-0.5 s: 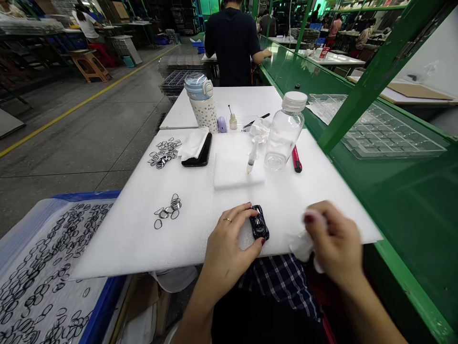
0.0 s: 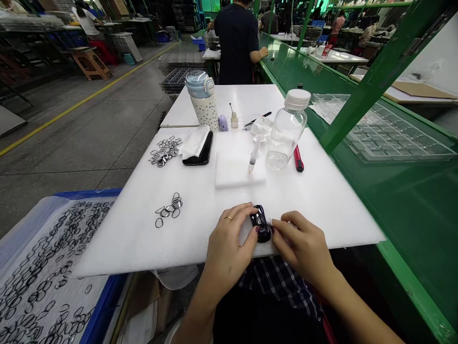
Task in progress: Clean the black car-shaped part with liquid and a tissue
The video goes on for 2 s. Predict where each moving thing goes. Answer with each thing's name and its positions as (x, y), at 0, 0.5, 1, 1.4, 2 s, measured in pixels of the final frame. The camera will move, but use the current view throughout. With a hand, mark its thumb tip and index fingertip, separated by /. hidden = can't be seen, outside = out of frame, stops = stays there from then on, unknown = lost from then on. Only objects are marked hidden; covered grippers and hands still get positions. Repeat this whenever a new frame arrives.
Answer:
white folded tissue: (272, 227) (283, 225) (279, 223) (280, 229) (273, 232)
right hand: (278, 228)/(270, 222) (274, 222)/(268, 222) (267, 225)/(270, 223) (285, 235)/(278, 227) (281, 239)/(269, 230)

